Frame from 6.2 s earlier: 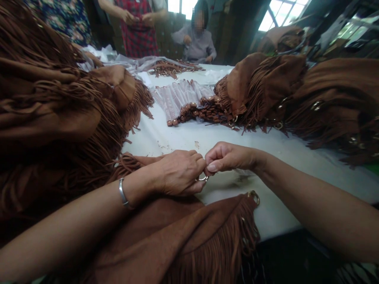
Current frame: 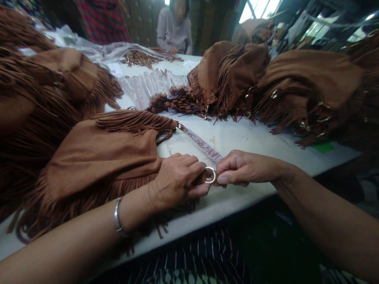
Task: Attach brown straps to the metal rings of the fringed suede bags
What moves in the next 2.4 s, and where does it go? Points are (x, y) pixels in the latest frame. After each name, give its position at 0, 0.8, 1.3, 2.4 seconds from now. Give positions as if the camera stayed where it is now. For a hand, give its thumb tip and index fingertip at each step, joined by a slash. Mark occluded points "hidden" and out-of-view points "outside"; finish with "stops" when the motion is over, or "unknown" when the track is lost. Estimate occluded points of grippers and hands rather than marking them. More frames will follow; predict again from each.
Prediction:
brown fringed suede bag: (101, 162) (104, 161) (104, 162) (126, 166)
brown strap in plastic sleeve: (204, 147) (204, 151) (202, 154) (212, 149)
left hand: (210, 183)/(201, 176) (211, 188)/(200, 181) (207, 184)/(195, 179) (207, 182)/(197, 184)

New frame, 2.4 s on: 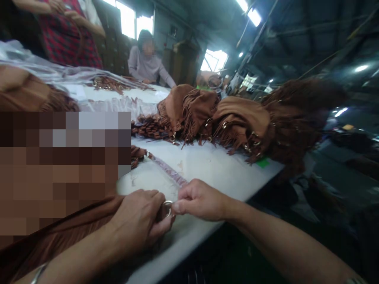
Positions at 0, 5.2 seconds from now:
brown fringed suede bag: (188, 112) (49, 217)
right hand: (174, 209)/(186, 213) (161, 188)/(152, 171)

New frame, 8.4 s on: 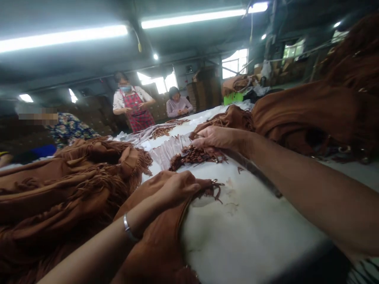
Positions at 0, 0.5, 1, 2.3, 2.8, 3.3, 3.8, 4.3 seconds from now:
brown fringed suede bag: (157, 229) (162, 216) (148, 223) (139, 226) (140, 228) (138, 225) stops
brown strap in plastic sleeve: (246, 164) (257, 185) (241, 196) (226, 209) (232, 204) (230, 206) (227, 209) (227, 207)
left hand: (205, 186)/(199, 186) (207, 188)/(205, 185) (204, 187)/(204, 176) (201, 193)/(198, 182) (203, 199)/(202, 186) (200, 200)/(201, 187) (196, 196)/(197, 182) (197, 192)/(196, 180)
right hand: (192, 146)/(199, 149) (212, 174)/(214, 173) (206, 177)/(210, 180) (197, 178)/(201, 185) (198, 184)/(204, 193) (197, 183)/(203, 192) (197, 181)/(199, 191) (197, 178)/(199, 187)

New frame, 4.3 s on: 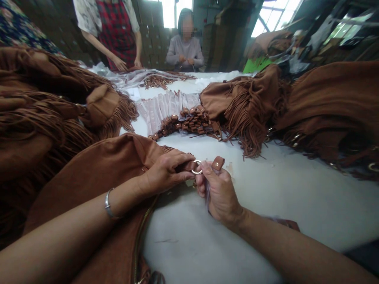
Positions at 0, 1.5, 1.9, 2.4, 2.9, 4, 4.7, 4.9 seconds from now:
brown fringed suede bag: (98, 201) (97, 211) (96, 216) (96, 216) (92, 216) (97, 209) (105, 196) (103, 197)
brown strap in plastic sleeve: (240, 215) (265, 197) (257, 196) (252, 197) (249, 198) (249, 197) (243, 188) (245, 190)
left hand: (195, 176)/(198, 159) (202, 193)/(200, 176) (200, 192)/(200, 179) (197, 193)/(194, 183) (195, 192)/(192, 185) (196, 191)/(188, 183) (194, 176)/(189, 178) (197, 183)/(190, 179)
right hand: (203, 159)/(200, 170) (213, 199)/(215, 204) (207, 202)/(215, 206) (202, 199)/(212, 202) (198, 194)/(205, 198) (200, 192)/(214, 199) (201, 186)/(212, 196) (201, 187)/(213, 195)

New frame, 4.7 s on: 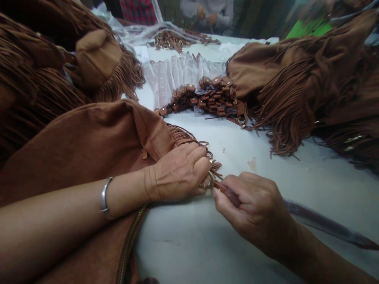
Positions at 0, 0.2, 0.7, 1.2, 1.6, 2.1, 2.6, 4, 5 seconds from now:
brown fringed suede bag: (83, 185) (78, 189) (70, 199) (70, 200) (77, 195) (78, 197) (70, 207) hidden hidden
brown strap in plastic sleeve: (295, 211) (297, 214) (327, 229) (302, 223) (301, 221) (306, 225) (308, 226) outside hidden
left hand: (211, 173)/(203, 174) (213, 183)/(203, 175) (217, 189)/(203, 175) (211, 185)/(202, 175) (208, 178)/(203, 173) (209, 190)/(206, 180) (208, 205)/(209, 193) (225, 190)/(209, 168) unknown
right hand: (219, 188)/(233, 205) (219, 190)/(236, 205) (226, 198)/(237, 202) (214, 198)/(231, 209) (218, 190)/(228, 201) (218, 191)/(230, 200) (221, 196)/(220, 198) (335, 218)/(316, 216) (317, 186)/(302, 207)

